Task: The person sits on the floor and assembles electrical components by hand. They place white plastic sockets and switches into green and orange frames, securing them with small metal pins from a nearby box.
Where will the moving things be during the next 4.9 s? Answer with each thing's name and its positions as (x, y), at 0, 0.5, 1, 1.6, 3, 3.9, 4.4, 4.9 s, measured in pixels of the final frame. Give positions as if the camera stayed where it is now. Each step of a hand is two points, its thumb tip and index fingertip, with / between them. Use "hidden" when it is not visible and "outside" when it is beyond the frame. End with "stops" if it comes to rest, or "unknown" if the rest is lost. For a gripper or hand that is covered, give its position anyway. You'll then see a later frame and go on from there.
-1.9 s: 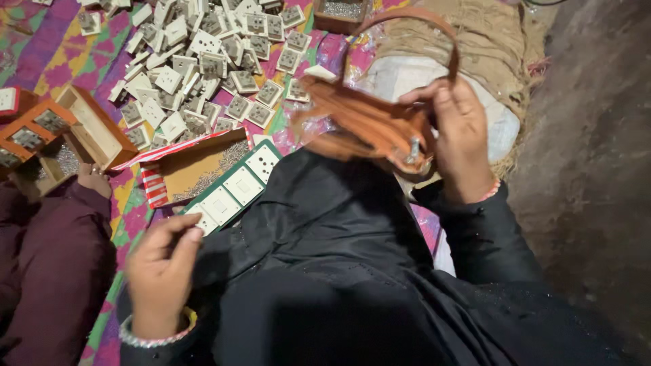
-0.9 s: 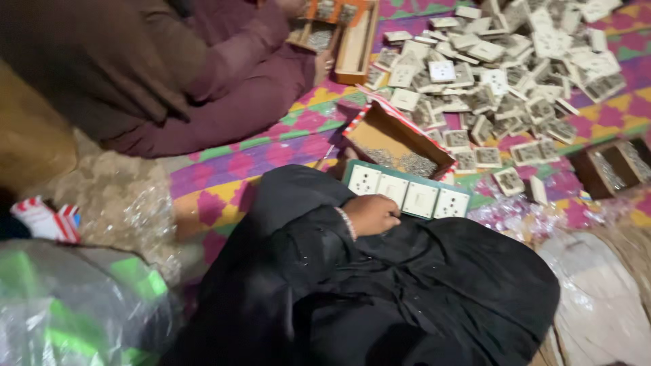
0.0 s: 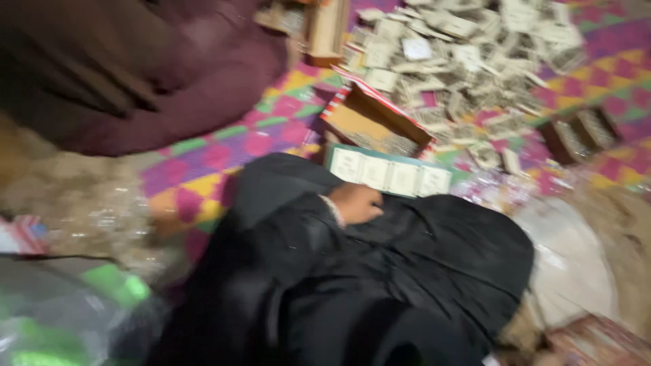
patterned handbag with brown strap: (595, 346) (560, 326) stops
green switchboard with white switches: (390, 173) (390, 173) (373, 169) (382, 162) (380, 166) (386, 165) (380, 166) (377, 166)
left hand: (380, 214)/(379, 204) (380, 215)/(374, 210) (335, 140)/(321, 140) (355, 173)/(361, 132) (366, 171)/(366, 138) (364, 141)/(364, 140) (350, 120)/(351, 120) (339, 115)/(342, 118)
right hand: (535, 288)/(553, 293) (569, 249)/(595, 239) (429, 175)/(431, 178) (406, 185)/(427, 144) (398, 184)/(400, 144) (398, 186)/(403, 144) (392, 192)/(400, 147) (390, 192)/(396, 148)

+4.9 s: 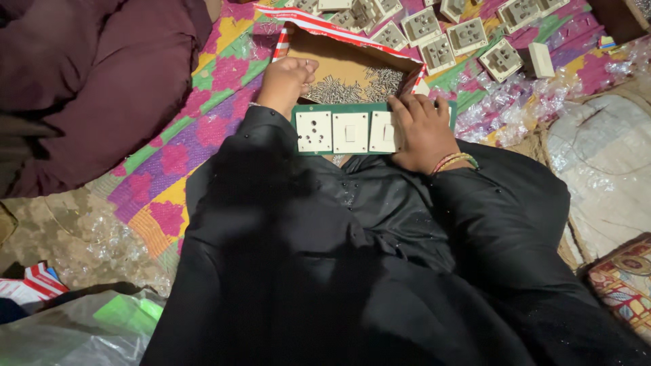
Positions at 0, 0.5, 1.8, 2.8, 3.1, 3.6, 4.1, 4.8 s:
green switchboard with white switches: (370, 129) (372, 128) (401, 111) (399, 113) (399, 115) (429, 74) (435, 88) (417, 98)
left hand: (310, 65)/(316, 65) (309, 69)/(314, 66) (326, 84)/(321, 80) (335, 96)/(334, 79) (341, 101)/(337, 79) (338, 99)/(333, 100) (353, 108)/(350, 110) (326, 89)/(323, 88)
right hand: (395, 153)/(392, 96) (395, 156)/(394, 96) (413, 144)/(415, 79) (404, 145)/(411, 82) (396, 155)/(400, 85) (419, 119)/(448, 50) (422, 124)/(444, 57) (403, 136)/(415, 76)

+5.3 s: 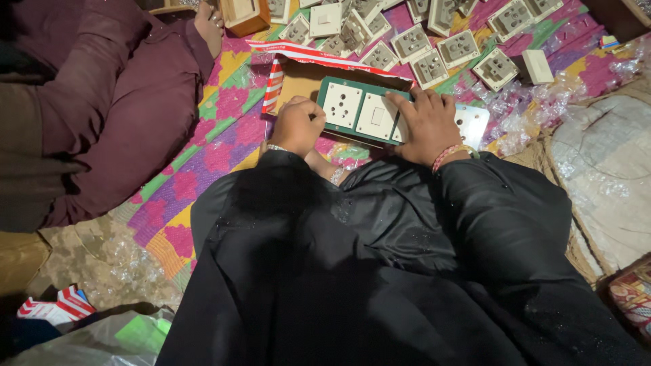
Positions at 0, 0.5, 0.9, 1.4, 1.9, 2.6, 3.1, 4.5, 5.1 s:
green switchboard with white switches: (398, 117) (398, 115) (403, 93) stops
left hand: (320, 119)/(319, 118) (323, 112)/(318, 98) (301, 75)/(300, 65) (367, 138)/(364, 128) (359, 126)/(356, 127) (361, 128)/(358, 130) (351, 83)/(346, 82) (365, 132)/(359, 132) (356, 109)/(354, 110)
right hand: (396, 151)/(390, 94) (394, 148)/(390, 93) (398, 131)/(408, 76) (396, 129)/(413, 71) (394, 130)/(412, 71) stops

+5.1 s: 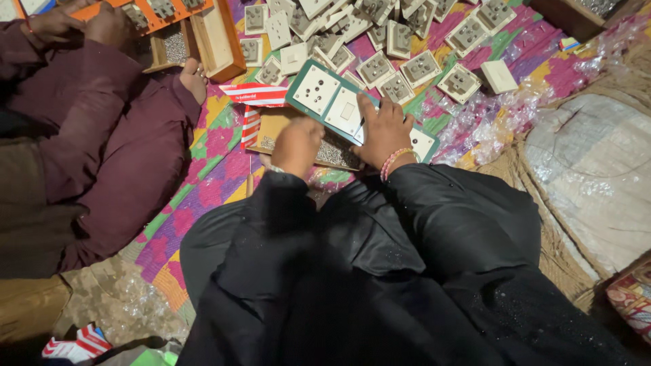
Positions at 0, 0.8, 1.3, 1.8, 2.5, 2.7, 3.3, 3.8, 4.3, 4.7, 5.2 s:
left hand: (318, 134)/(318, 135) (335, 79)/(336, 78) (338, 110)/(334, 105) (348, 157)/(345, 153) (320, 130)/(319, 131) (324, 115)/(324, 113) (327, 137)/(326, 111) (325, 151)/(321, 149) (346, 154)/(344, 152) (330, 150)/(328, 151) (359, 196)/(360, 195)

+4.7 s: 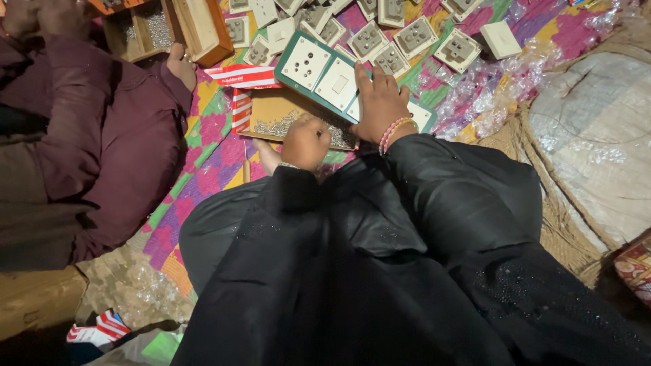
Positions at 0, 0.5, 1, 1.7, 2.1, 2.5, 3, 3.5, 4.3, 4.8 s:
left hand: (325, 130)/(323, 131) (358, 175)/(360, 175) (359, 165)/(358, 163) (341, 107)/(338, 106) (341, 128)/(344, 103) (336, 127)/(336, 111) (333, 125)/(328, 126) (313, 119)/(316, 126) (332, 59)/(333, 58) (332, 81)/(335, 63)

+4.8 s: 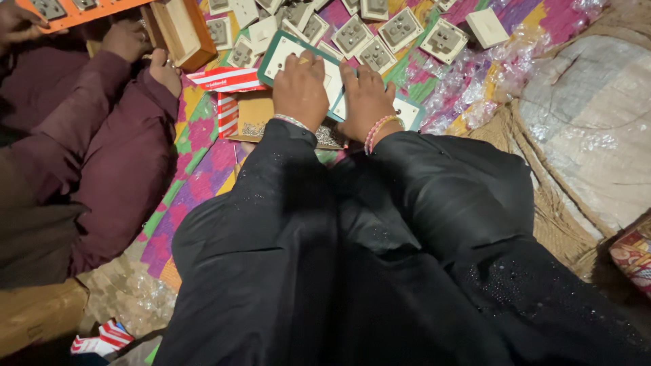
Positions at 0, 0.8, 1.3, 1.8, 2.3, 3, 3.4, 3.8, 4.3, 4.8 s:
left hand: (315, 81)/(318, 63) (318, 125)/(316, 126) (306, 126)/(303, 126) (332, 69)/(333, 63) (345, 71)/(341, 67) (343, 87)/(344, 75) (302, 104)/(298, 110) (334, 131)/(324, 126) (306, 128)/(308, 125) (338, 106)/(334, 106)
right hand: (342, 129)/(345, 64) (353, 90)/(359, 55) (346, 111)/(371, 74) (350, 134)/(377, 68) (354, 134)/(376, 68) (356, 136)/(376, 71) (355, 134)/(376, 70) (355, 141)/(375, 71) (354, 115)/(375, 78) (367, 93)/(372, 81)

